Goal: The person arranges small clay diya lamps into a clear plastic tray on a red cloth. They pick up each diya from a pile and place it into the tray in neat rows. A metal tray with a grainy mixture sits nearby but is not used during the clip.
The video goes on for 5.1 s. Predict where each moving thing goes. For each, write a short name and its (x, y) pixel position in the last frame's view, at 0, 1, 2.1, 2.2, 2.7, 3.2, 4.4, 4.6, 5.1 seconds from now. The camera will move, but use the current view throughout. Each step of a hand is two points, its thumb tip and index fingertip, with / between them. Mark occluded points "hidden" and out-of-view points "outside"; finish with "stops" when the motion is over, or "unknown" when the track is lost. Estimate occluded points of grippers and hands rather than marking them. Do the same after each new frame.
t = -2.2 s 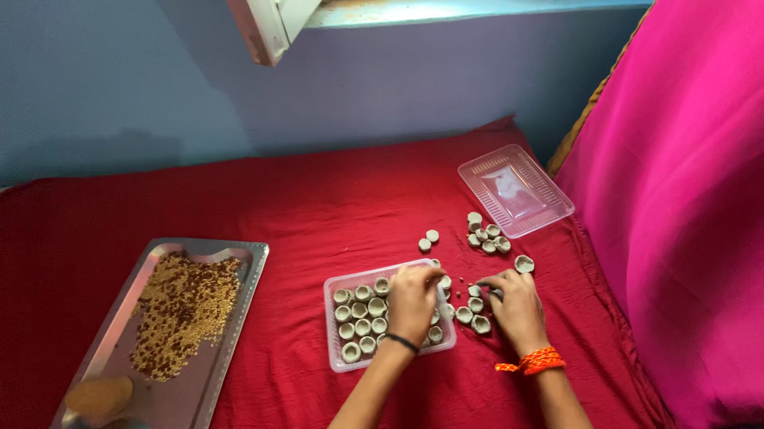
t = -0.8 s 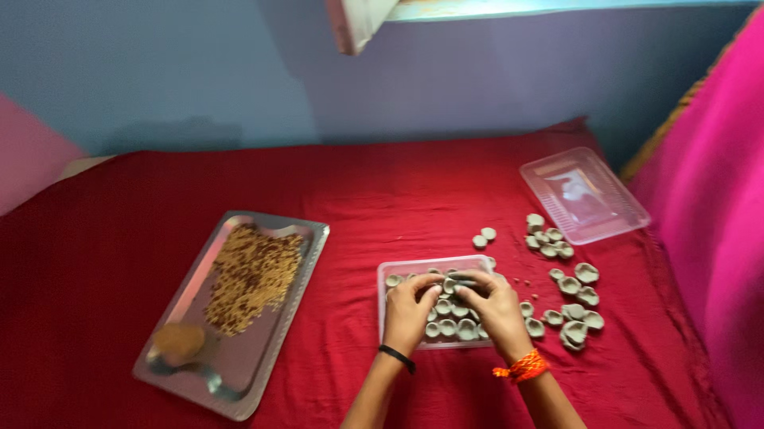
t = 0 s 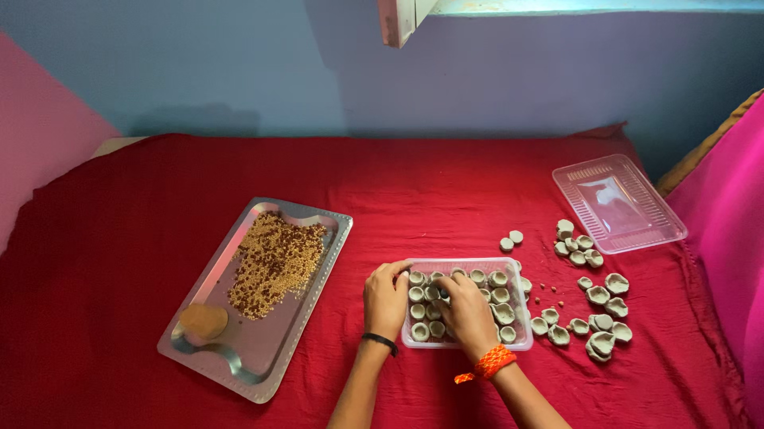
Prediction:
small grey clay diya: (437, 280) (468, 290) (468, 290) hidden hidden hidden hidden hidden hidden
small grey clay diya: (540, 325) (540, 325) (550, 308) (524, 296) (452, 286) (451, 291) stops
left hand: (403, 273)/(408, 262) (439, 279)/(445, 270) (545, 304)/(539, 297) (522, 296)/(516, 289) (444, 278)/(442, 272) (429, 270)/(431, 263) stops
right hand: (438, 304)/(437, 284) (476, 303)/(476, 285) (569, 313)/(569, 300) (543, 306)/(545, 293) (457, 282)/(470, 280) (455, 284)/(472, 284) (457, 285)/(469, 285) (457, 284)/(468, 282) (454, 288)/(473, 292)

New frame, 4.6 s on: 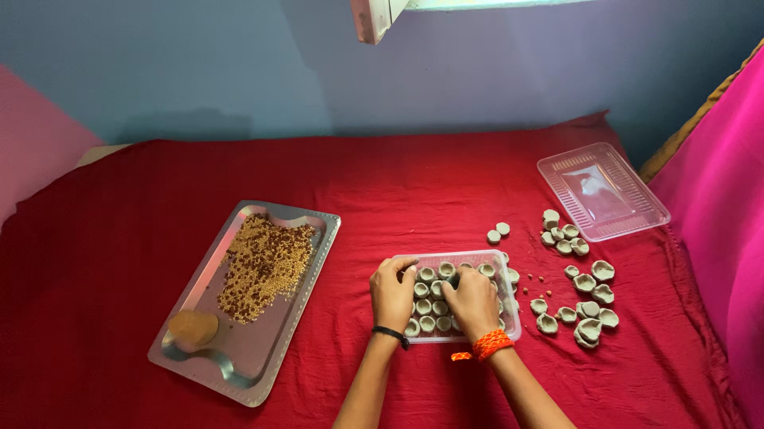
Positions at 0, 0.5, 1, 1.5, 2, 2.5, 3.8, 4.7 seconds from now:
small grey clay diya: (439, 288) (440, 292) (441, 292) (467, 285) (467, 285) (467, 285) (467, 285) hidden
left hand: (412, 268)/(414, 259) (412, 270)/(414, 262) (413, 271)/(415, 263) (455, 274)/(458, 267) (581, 298)/(589, 290) (576, 291)/(579, 277) (458, 249)/(459, 243) (444, 255)/(445, 250)
right hand: (445, 281)/(455, 279) (441, 285)/(461, 288) (443, 285)/(460, 282) (530, 282)/(537, 281) (608, 313)/(619, 301) (611, 310)/(613, 299) (490, 267)/(495, 260) (460, 284)/(469, 275)

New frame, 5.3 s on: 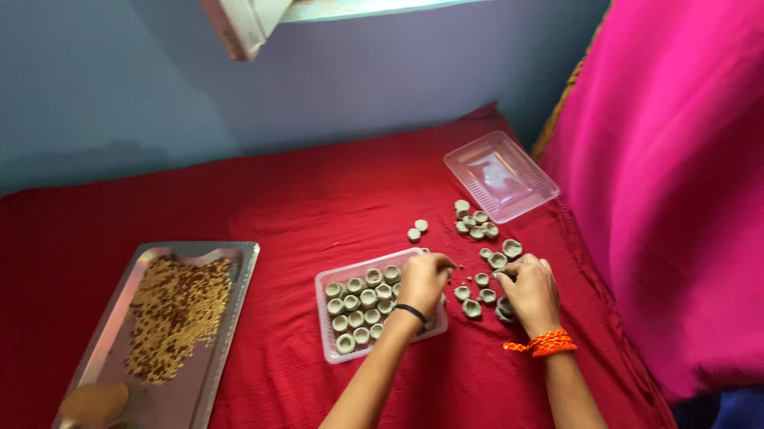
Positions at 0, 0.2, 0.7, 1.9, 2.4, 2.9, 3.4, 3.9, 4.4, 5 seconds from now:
small grey clay diya: (498, 260) (498, 260) (498, 260) (447, 270) (402, 280) (403, 274) (399, 276) (384, 279) hidden hidden
left hand: (447, 269)/(452, 264) (482, 272)/(485, 259) (484, 275)/(488, 273) (445, 269)/(440, 262) (399, 277)/(396, 270) (404, 280)/(399, 271) (393, 272)/(394, 266) (377, 278)/(378, 273) (379, 281)/(382, 274) (389, 299)/(397, 293)
right hand: (496, 274)/(502, 270) (511, 279)/(515, 272) (524, 266)/(528, 262) (455, 277)/(454, 260) (410, 296)/(408, 277) (421, 294)/(412, 279) (415, 294)/(414, 279) stops

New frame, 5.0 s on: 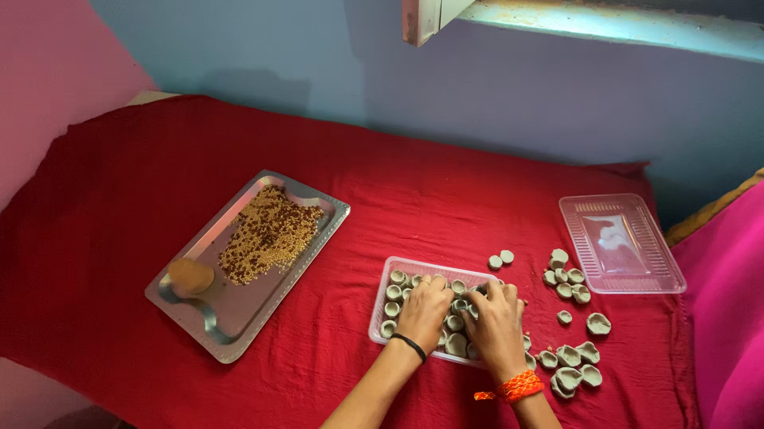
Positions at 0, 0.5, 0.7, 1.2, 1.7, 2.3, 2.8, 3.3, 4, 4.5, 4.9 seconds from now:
small grey clay diya: hidden hidden hidden (570, 286) (570, 286) (570, 286) (570, 286) (570, 286) (570, 286) (547, 286) (530, 285)
left hand: (436, 305)/(446, 303) (442, 305)/(444, 306) (443, 304)/(444, 305) (536, 323)/(546, 320) (571, 364)/(580, 348) (482, 307)/(479, 297) (454, 277)/(454, 275) (449, 275)/(451, 272) (524, 286)/(526, 283) (556, 276)/(566, 273) (562, 286)/(565, 278)
right hand: (463, 313)/(467, 295) (488, 324)/(492, 306) (504, 328)/(509, 313) (625, 365)/(627, 354) (606, 365)/(615, 360) (484, 330)/(491, 301) (480, 324)/(492, 295) (481, 324)/(495, 295) (566, 319)/(573, 305) (592, 306)/(598, 280) (579, 294)/(583, 282)

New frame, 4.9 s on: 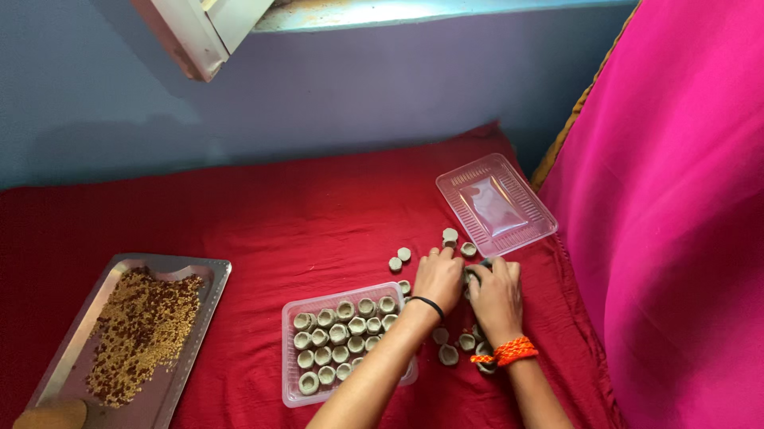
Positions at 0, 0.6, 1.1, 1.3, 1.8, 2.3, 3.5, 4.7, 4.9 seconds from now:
small grey clay diya: (419, 297) (394, 306) (369, 338) (371, 337) (374, 333) hidden hidden hidden hidden
left hand: (457, 275)/(457, 266) (401, 314)/(391, 306) (380, 349)/(376, 345) (385, 350)/(377, 345) (384, 343)/(375, 344) (395, 261)/(389, 253) (358, 350)/(357, 346) (364, 330)/(348, 334) (349, 323)/(339, 329)
right hand: (472, 279)/(472, 266) (433, 308)/(432, 297) (404, 342)/(401, 331) (408, 343)/(405, 331) (414, 340)/(411, 328) (414, 287)/(412, 278) (386, 333)/(392, 323) (397, 273)/(378, 257) (394, 278)/(387, 267)

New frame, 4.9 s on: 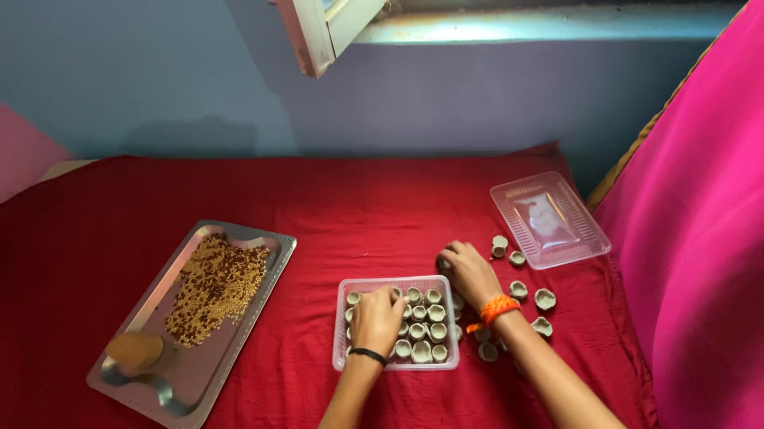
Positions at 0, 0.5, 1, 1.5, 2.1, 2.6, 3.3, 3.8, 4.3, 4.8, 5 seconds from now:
small round clay diya: (444, 262) (462, 275) (398, 309) (384, 313) (385, 314) (383, 313) (388, 311) hidden hidden hidden hidden
small round clay diya: (452, 265) (452, 265) (452, 265) (452, 265) (452, 265) (452, 265) (467, 264) (364, 314) (348, 316) stops
left hand: (406, 295)/(395, 300) (408, 287)/(403, 294) (400, 309)/(393, 308) (392, 321)/(384, 321) (394, 321)/(383, 325) (393, 319)/(382, 325) (376, 293)/(369, 301) (377, 305)/(374, 303) (380, 323)/(373, 327) stops
right hand: (446, 266)/(440, 255) (470, 272)/(459, 265) (405, 306)/(407, 296) (421, 303)/(420, 292) (418, 336)/(421, 315) (415, 338)/(420, 317) (465, 267)/(465, 255) (387, 306)/(389, 294) (412, 300)/(409, 292) (413, 304)/(414, 296) (423, 300)/(422, 293)

